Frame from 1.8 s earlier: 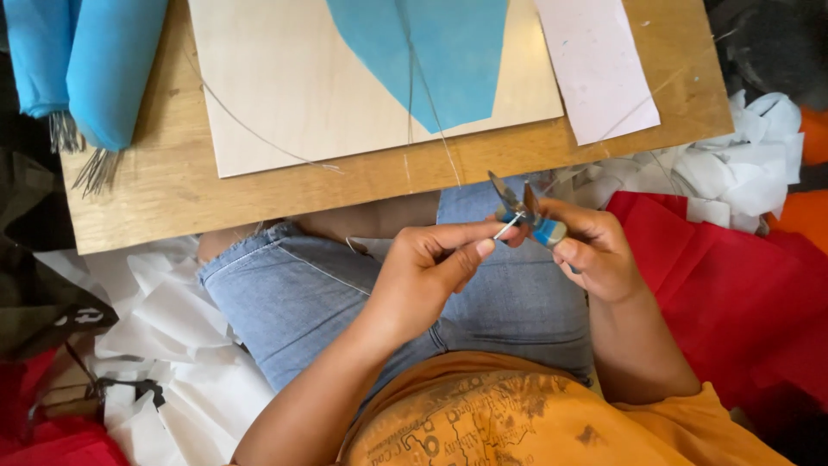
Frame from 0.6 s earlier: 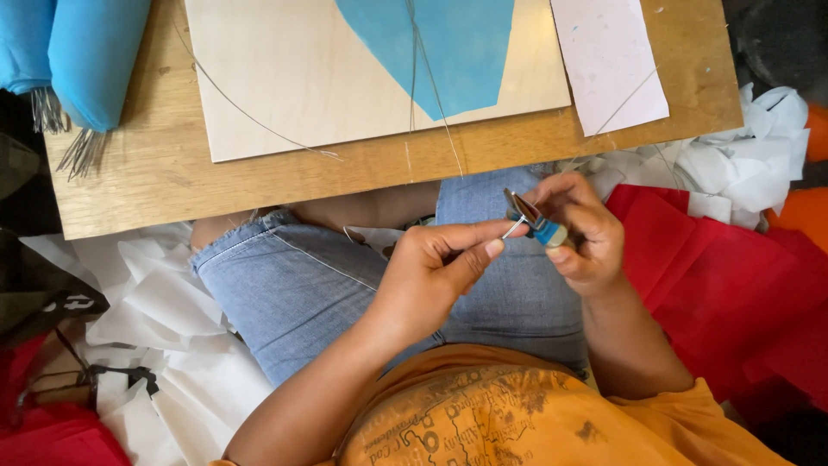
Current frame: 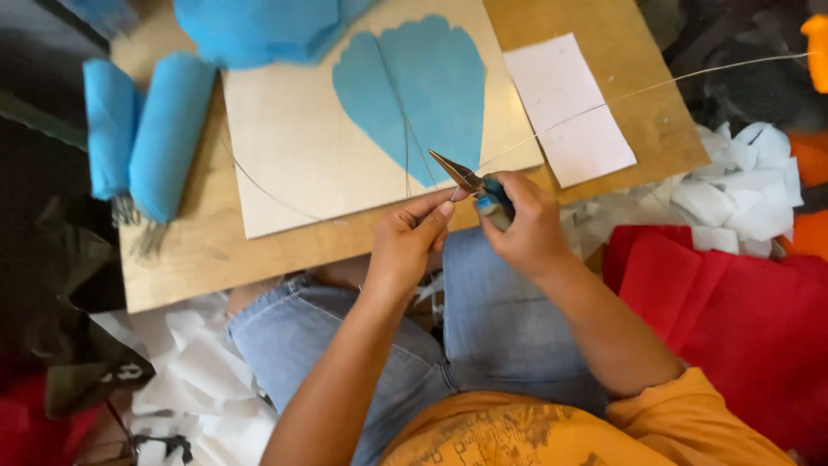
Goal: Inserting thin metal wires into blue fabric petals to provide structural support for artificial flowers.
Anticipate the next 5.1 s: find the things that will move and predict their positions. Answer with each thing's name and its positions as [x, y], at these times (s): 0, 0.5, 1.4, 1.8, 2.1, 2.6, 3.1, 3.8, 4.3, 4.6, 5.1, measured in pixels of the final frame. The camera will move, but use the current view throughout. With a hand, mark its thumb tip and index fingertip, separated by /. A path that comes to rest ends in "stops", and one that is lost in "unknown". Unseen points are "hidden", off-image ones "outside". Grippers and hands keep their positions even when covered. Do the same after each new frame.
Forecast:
blue and grey needle-nose pliers: [481, 194] [530, 138] [493, 262] [486, 256] [478, 268] [588, 85] [577, 91] [623, 68] stops
thin metal wire: [543, 131] [507, 147] [452, 172] [434, 177] [412, 191] [384, 178] [419, 182] [456, 221] [424, 238] [426, 239] [411, 256]
left hand: [449, 206]/[461, 192] [418, 93]/[438, 103] [457, 196]/[462, 188] [437, 186]/[442, 177] [414, 191]/[420, 180] [396, 194]/[396, 178] [431, 196]/[430, 178] [465, 228]/[462, 187] [424, 231]/[432, 218] [423, 233]/[432, 222] [409, 255]/[419, 246]
right hand: [478, 212]/[483, 184] [516, 160]/[532, 170] [499, 279]/[516, 259] [485, 283]/[518, 289] [486, 289]/[493, 289] [615, 89]/[600, 91] [583, 108]/[596, 84] [782, 95]/[762, 88] unknown

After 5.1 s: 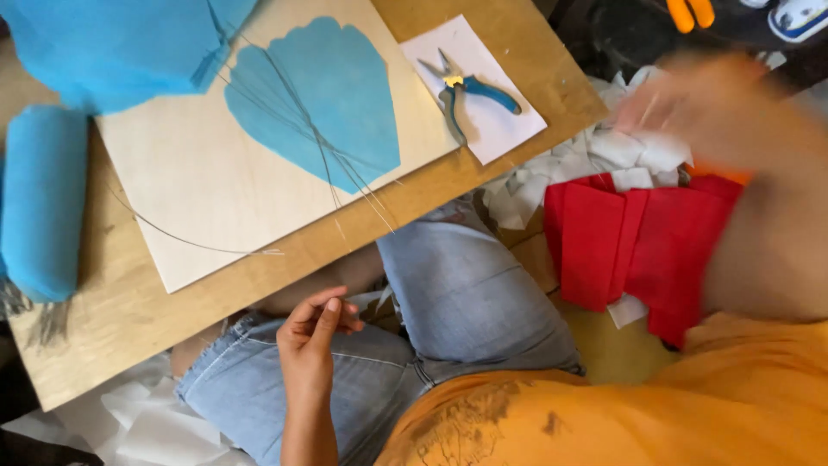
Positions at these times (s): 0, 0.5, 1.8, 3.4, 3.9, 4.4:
thin metal wire: [336, 306] hidden hidden [315, 309] [315, 289] [325, 285]
left hand: [333, 306]/[342, 293] [376, 323]/[381, 314] [388, 307]/[422, 304] [296, 305]/[322, 293] [289, 288]/[318, 280] [319, 279]/[344, 270]
right hand: [619, 166]/[604, 161] [565, 177]/[570, 162] [530, 321]/[488, 313] [604, 299]/[607, 216] unknown

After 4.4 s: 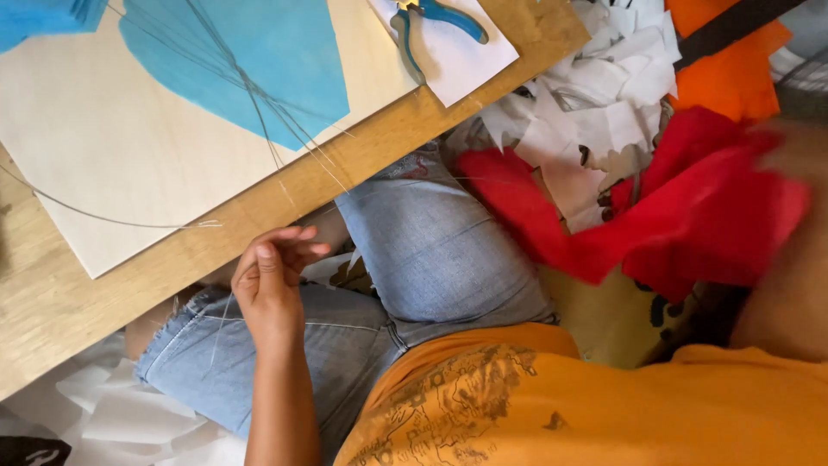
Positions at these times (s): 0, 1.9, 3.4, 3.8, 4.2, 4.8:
thin metal wire: [269, 251] [220, 305] [233, 237] [242, 251] [244, 236] [232, 247]
left hand: [260, 245]/[292, 232] [250, 287]/[290, 270] [264, 266]/[237, 212] [257, 264]/[239, 221] [268, 260]/[248, 221] [215, 248]/[227, 228]

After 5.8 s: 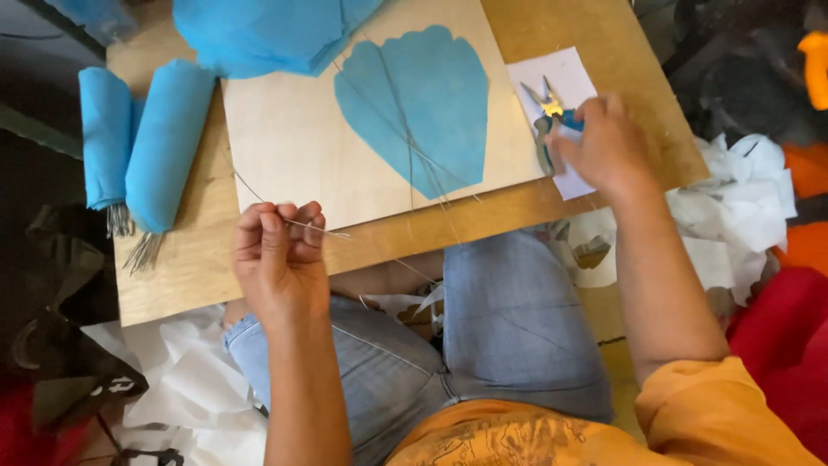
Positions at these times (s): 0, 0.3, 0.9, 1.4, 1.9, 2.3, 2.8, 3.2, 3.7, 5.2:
blue and grey needle-nose pliers: [555, 120] [563, 100] [596, 104] [551, 208] [536, 196] [548, 205] [551, 200] [547, 198] [543, 198] [551, 193]
thin metal wire: [287, 219] [382, 217] [458, 236] [434, 245] [429, 242] [448, 247] [452, 248] [451, 247] [448, 243] [459, 251]
left hand: [277, 218]/[276, 212] [352, 199]/[363, 192] [450, 235]/[462, 224] [426, 244]/[440, 233] [424, 243]/[435, 233] [441, 254]/[448, 238] [448, 257]/[454, 240] [448, 253]/[450, 237] [445, 249]/[445, 231] [453, 254]/[462, 240]
right hand: [558, 134]/[583, 120] [546, 132]/[567, 135] [643, 138]/[636, 135] [620, 224]/[623, 211] [577, 224]/[627, 206] [588, 231]/[647, 199] [600, 216]/[669, 180] [598, 213]/[643, 176] [586, 197]/[614, 182] [606, 196]/[640, 180]

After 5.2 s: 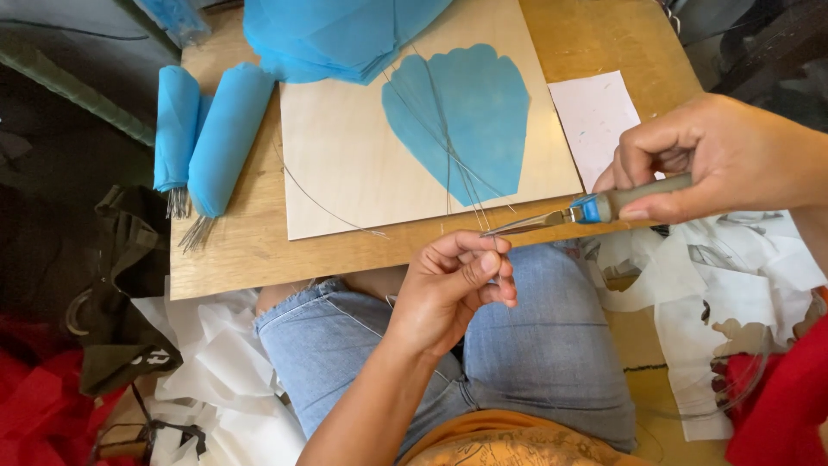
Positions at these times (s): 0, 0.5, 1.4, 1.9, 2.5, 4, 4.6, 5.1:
blue and grey needle-nose pliers: [586, 211] [585, 207] [580, 201] [551, 211] [540, 205] [607, 135] stops
thin metal wire: [497, 256] [495, 254] [487, 248] [476, 234] [463, 226] [427, 200] [419, 210] [414, 229]
left hand: [491, 259]/[500, 246] [490, 255]/[499, 242] [482, 248]/[491, 237] [464, 238]/[472, 226] [453, 233]/[458, 216] [421, 211]/[416, 198] [409, 201]/[412, 204] [405, 209]/[410, 212]
right hand: [639, 220]/[672, 206] [634, 223]/[672, 202] [631, 225]/[663, 205] [589, 236]/[618, 221] [569, 234]/[608, 222] [528, 181]/[516, 171] [433, 217]/[425, 215] [425, 236]/[417, 236]

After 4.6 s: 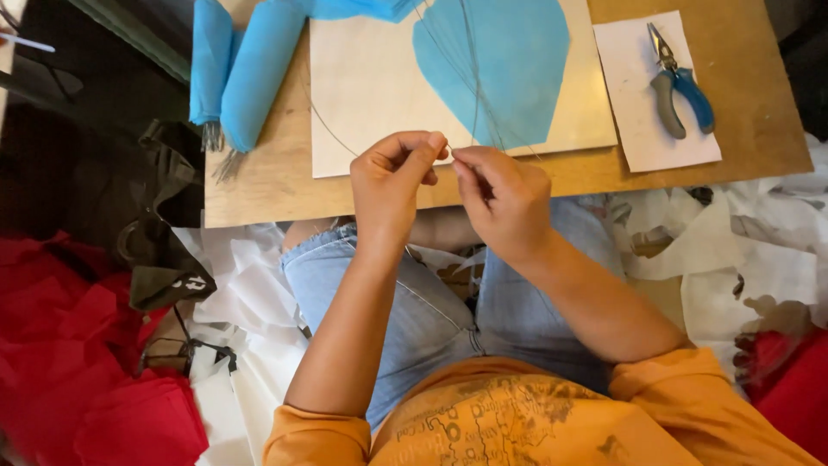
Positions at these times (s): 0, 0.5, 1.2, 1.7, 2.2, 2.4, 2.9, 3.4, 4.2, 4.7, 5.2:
thin metal wire: [448, 150] [441, 172] [447, 168] [450, 169] [435, 174] [421, 148] [427, 114] [425, 119] [414, 210] [426, 197] [405, 167]
left hand: [438, 140]/[441, 144] [434, 151]/[439, 154] [442, 154]/[447, 154] [441, 160]/[446, 150] [428, 156]/[433, 151] [405, 132]/[411, 128] [374, 38]/[378, 37] [404, 79]/[407, 63] [398, 182]/[401, 164] [435, 189]/[428, 155] [411, 178]/[401, 146]
right hand: [461, 158]/[453, 156] [452, 179]/[444, 178] [459, 182]/[452, 162] [463, 184]/[460, 160] [447, 184]/[438, 163] [438, 167]/[426, 137] [451, 149]/[439, 141] [451, 160]/[438, 154] [463, 280]/[451, 281] [459, 226]/[450, 225] [467, 225]/[457, 225]

